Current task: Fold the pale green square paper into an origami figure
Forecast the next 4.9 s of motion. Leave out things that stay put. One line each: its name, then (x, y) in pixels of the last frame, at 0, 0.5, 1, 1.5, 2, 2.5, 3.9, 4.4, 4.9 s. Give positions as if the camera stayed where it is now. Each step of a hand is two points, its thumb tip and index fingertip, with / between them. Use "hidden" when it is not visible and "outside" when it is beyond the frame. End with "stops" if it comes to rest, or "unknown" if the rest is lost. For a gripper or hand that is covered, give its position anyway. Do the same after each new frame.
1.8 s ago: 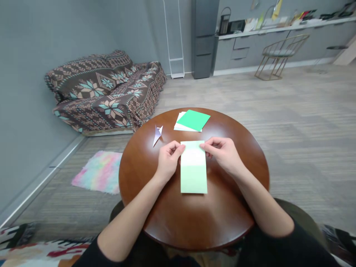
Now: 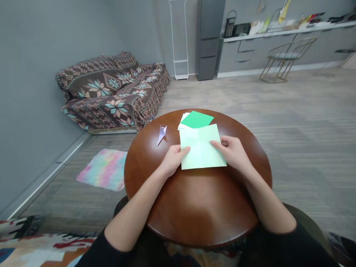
pale green square paper: (202, 147) (200, 146) (195, 149) (198, 150) (203, 151) (201, 150) (201, 154) (205, 152) (210, 154)
left hand: (194, 148)/(194, 152) (189, 144)/(191, 147) (183, 139)/(197, 142) (195, 151)/(194, 147) (193, 148)/(194, 146) (193, 147)/(195, 144) (195, 149)/(194, 142) (194, 147)/(192, 145) (197, 152)/(197, 146)
right hand: (210, 142)/(216, 150) (212, 143)/(217, 147) (214, 151)/(198, 143) (207, 147)/(205, 137) (203, 152)/(204, 148) (204, 151)/(202, 149) (207, 148)/(209, 145) (210, 147)/(214, 143) (204, 152)/(206, 147)

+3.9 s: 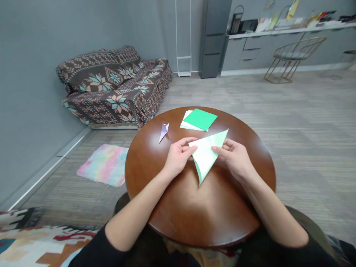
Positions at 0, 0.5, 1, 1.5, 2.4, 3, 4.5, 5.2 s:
pale green square paper: (205, 153) (208, 151) (214, 153) (216, 154) (216, 156) (216, 156) (202, 162) (202, 157)
left hand: (199, 147)/(197, 141) (198, 146)/(196, 143) (202, 150)/(201, 145) (200, 149)/(200, 144) (199, 149)/(200, 144) (200, 149)/(200, 144) (191, 154)/(190, 154) (196, 162)/(197, 152)
right hand: (212, 147)/(214, 144) (214, 146)/(219, 142) (209, 151)/(210, 146) (208, 153)/(210, 145) (208, 153)/(209, 145) (208, 153)/(210, 146) (204, 161)/(201, 159) (200, 163)/(198, 152)

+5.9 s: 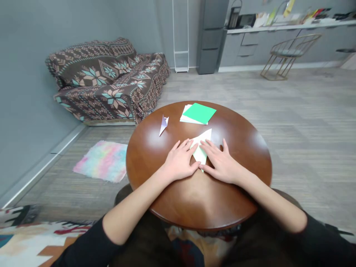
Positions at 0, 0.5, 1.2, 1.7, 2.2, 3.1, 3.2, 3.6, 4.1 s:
pale green square paper: (200, 148) (201, 148) (204, 154) (212, 160) (204, 142) (201, 152) (201, 152) stops
left hand: (200, 163)/(199, 144) (201, 165)/(198, 144) (196, 159)/(198, 149) (196, 159)/(199, 150) (192, 138)/(193, 133) (185, 135)/(188, 138) (185, 136)/(188, 138) (186, 136)/(189, 139) (182, 133)/(186, 136)
right hand: (201, 164)/(199, 146) (203, 165)/(200, 148) (208, 154)/(211, 155) (210, 152)/(213, 150) (211, 136)/(217, 132) (202, 148)/(204, 154) (202, 149)/(203, 153) (202, 150)/(203, 153) (202, 150)/(204, 156)

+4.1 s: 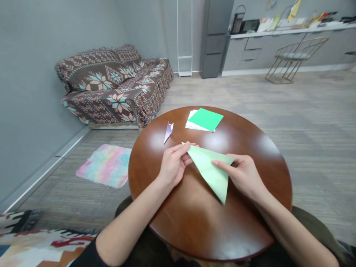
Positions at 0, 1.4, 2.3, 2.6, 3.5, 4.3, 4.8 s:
pale green square paper: (214, 168) (210, 195) (212, 194) (212, 197) (215, 204) (217, 204) (205, 166)
left hand: (191, 143)/(195, 146) (205, 155)/(202, 158) (204, 154)/(203, 157) (205, 154)/(205, 156) (213, 164)/(209, 170) (210, 164)/(204, 171) (193, 147)/(193, 148)
right hand: (214, 162)/(215, 169) (207, 168)/(206, 175) (206, 166)/(207, 171) (205, 168)/(208, 174) (211, 164)/(213, 168) (212, 167)/(215, 171) (215, 163)/(217, 168)

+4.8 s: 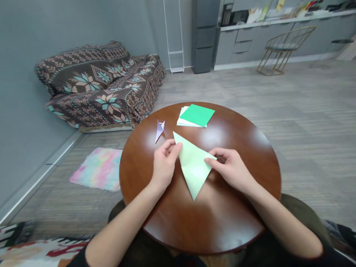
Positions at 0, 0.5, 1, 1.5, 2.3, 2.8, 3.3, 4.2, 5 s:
pale green square paper: (195, 163) (194, 159) (196, 158) (196, 156) (196, 158) (196, 158) (196, 158) (198, 164) (197, 166)
left hand: (182, 145)/(183, 146) (185, 144)/(187, 146) (185, 144)/(187, 143) (188, 146)/(189, 144) (195, 152)/(193, 149) (195, 152)/(193, 150) (194, 152)/(192, 149) (189, 150)/(189, 151) (192, 156)/(192, 156)
right hand: (205, 160)/(207, 165) (204, 158)/(208, 164) (206, 153)/(211, 164) (208, 152)/(211, 162) (207, 153)/(211, 163) (207, 152)/(211, 164) (204, 155)/(208, 163) (200, 168)/(197, 171) (208, 156)/(210, 166)

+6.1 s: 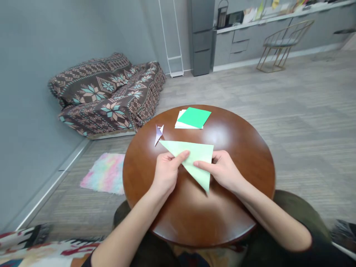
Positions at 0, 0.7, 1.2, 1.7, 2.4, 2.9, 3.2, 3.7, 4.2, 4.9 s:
pale green square paper: (194, 159) (197, 156) (197, 157) (198, 156) (192, 143) (191, 144) (190, 156) (200, 154) stops
left hand: (190, 153)/(190, 152) (183, 148)/(186, 148) (177, 144)/(178, 146) (190, 160)/(188, 165) (187, 148)/(184, 155) (180, 160)/(180, 160) (183, 163)/(186, 152) (199, 151)/(199, 149) stops
right hand: (195, 164)/(193, 163) (196, 162)/(195, 163) (195, 162)/(195, 163) (196, 161)/(196, 162) (197, 164)/(198, 154) (214, 145)/(225, 139) (210, 150)/(222, 140) (206, 151)/(205, 147) (205, 154)/(204, 152) (206, 154)/(204, 152)

